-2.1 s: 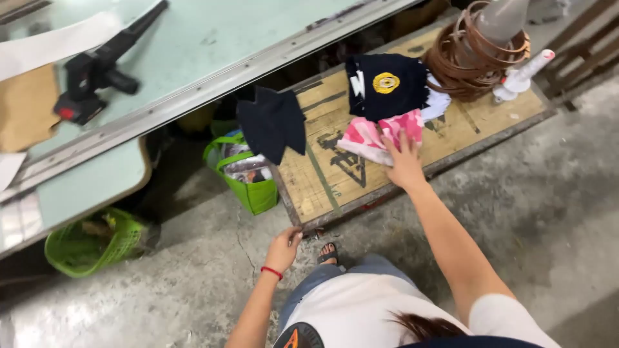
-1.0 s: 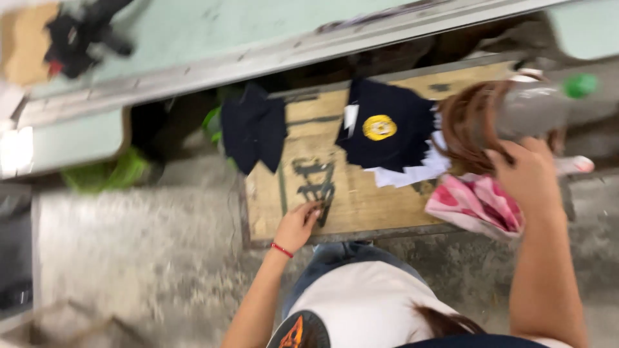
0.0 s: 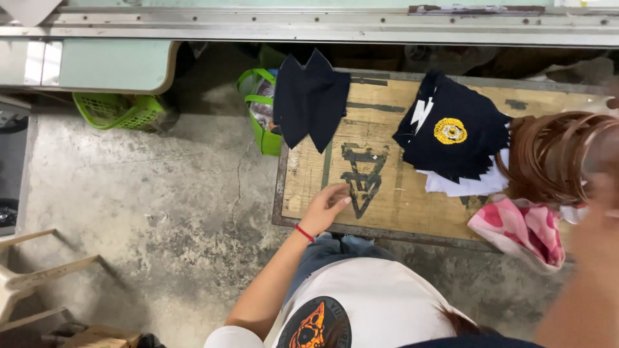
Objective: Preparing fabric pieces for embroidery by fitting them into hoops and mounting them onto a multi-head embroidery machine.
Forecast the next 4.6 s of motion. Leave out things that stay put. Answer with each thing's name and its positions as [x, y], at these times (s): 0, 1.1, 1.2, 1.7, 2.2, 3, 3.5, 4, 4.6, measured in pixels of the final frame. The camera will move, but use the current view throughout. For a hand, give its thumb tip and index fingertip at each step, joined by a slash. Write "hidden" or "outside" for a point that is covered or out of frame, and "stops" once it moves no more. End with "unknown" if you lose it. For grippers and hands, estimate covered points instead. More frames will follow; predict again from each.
brown inner embroidery hoop: hidden [365, 165] [364, 164] [452, 142] stops
navy fabric cap panel: [312, 102] [312, 102] [312, 102] [312, 103] [313, 97] [354, 167] [386, 183] [408, 188] [370, 194]
navy fabric cap panel: hidden hidden hidden hidden hidden [359, 110] [359, 110] [347, 107] [340, 109]
left hand: [349, 200]/[350, 185] [348, 188]/[335, 157] [349, 188]/[336, 156] [343, 141]/[332, 124] [338, 124]/[330, 121] [335, 182]/[329, 183] [367, 181]/[365, 182] [324, 126]/[317, 115] [367, 194]/[372, 172]
right hand: [552, 177]/[579, 168] [392, 172]/[395, 151] [391, 175]/[395, 152] [480, 161]/[493, 140] [456, 181]/[469, 168] [390, 176]/[393, 168] [389, 188]/[385, 186] [423, 194]/[421, 186] [401, 188]/[409, 168]

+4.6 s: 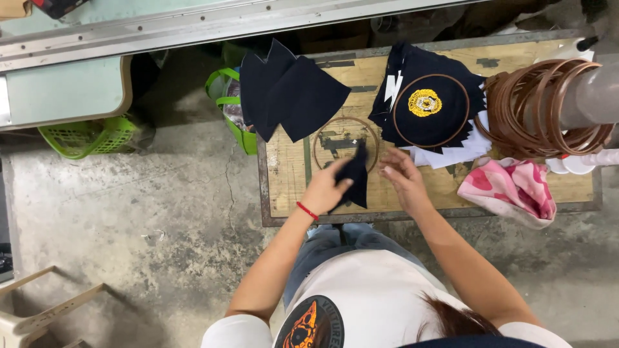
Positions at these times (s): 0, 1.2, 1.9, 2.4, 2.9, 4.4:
brown inner embroidery hoop: [431, 110] [429, 114] [344, 148] [345, 148] [346, 149] [345, 154]
navy fabric cap panel: [352, 180] [345, 160] [343, 160] [345, 158] [345, 158] [345, 166]
left hand: [349, 181]/[350, 157] [314, 161]/[313, 149] [310, 162]/[302, 144] [331, 166]/[316, 137] [335, 181]/[317, 137] [326, 163]/[305, 138]
right hand: [382, 169]/[387, 147] [412, 152]/[417, 145] [362, 176]/[357, 167] [363, 173]/[367, 141] [361, 176]/[365, 146] [378, 158]/[390, 154]

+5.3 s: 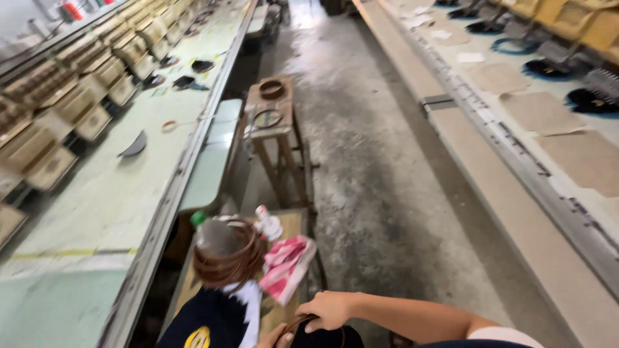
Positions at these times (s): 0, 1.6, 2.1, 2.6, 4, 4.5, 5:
brown outer embroidery hoop: [311, 335] [514, 182] outside outside hidden hidden hidden
brown inner embroidery hoop: [311, 334] [515, 184] outside outside hidden hidden hidden
navy fabric cap panel: [327, 337] [513, 176] outside outside hidden hidden hidden
right hand: [304, 323]/[301, 322] [526, 194]/[531, 197] outside outside unknown

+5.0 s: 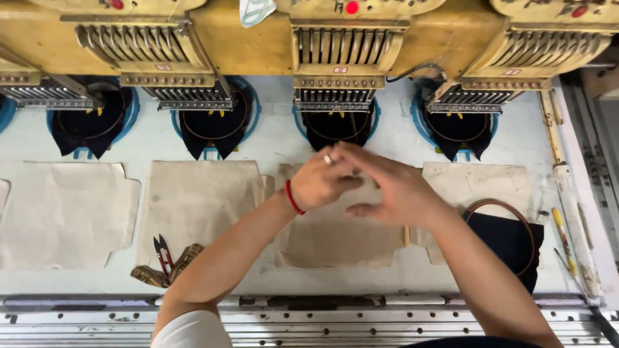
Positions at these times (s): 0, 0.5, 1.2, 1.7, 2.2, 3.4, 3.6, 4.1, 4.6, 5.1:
left hand: [362, 170]/[358, 179] [334, 104]/[339, 117] [335, 95]/[344, 98] [332, 147]/[333, 149] [332, 117]/[337, 116] [344, 164]/[344, 164] [343, 168]/[349, 167] [335, 143]/[335, 142] [328, 122]/[333, 121] [326, 124]/[334, 116]
right hand: [347, 207]/[343, 148] [347, 115]/[347, 110] [343, 87]/[342, 89] [340, 154]/[337, 146] [341, 107]/[340, 108] [352, 176]/[348, 174] [352, 173]/[348, 170] [339, 149]/[338, 141] [338, 119]/[338, 120] [339, 123]/[339, 123]

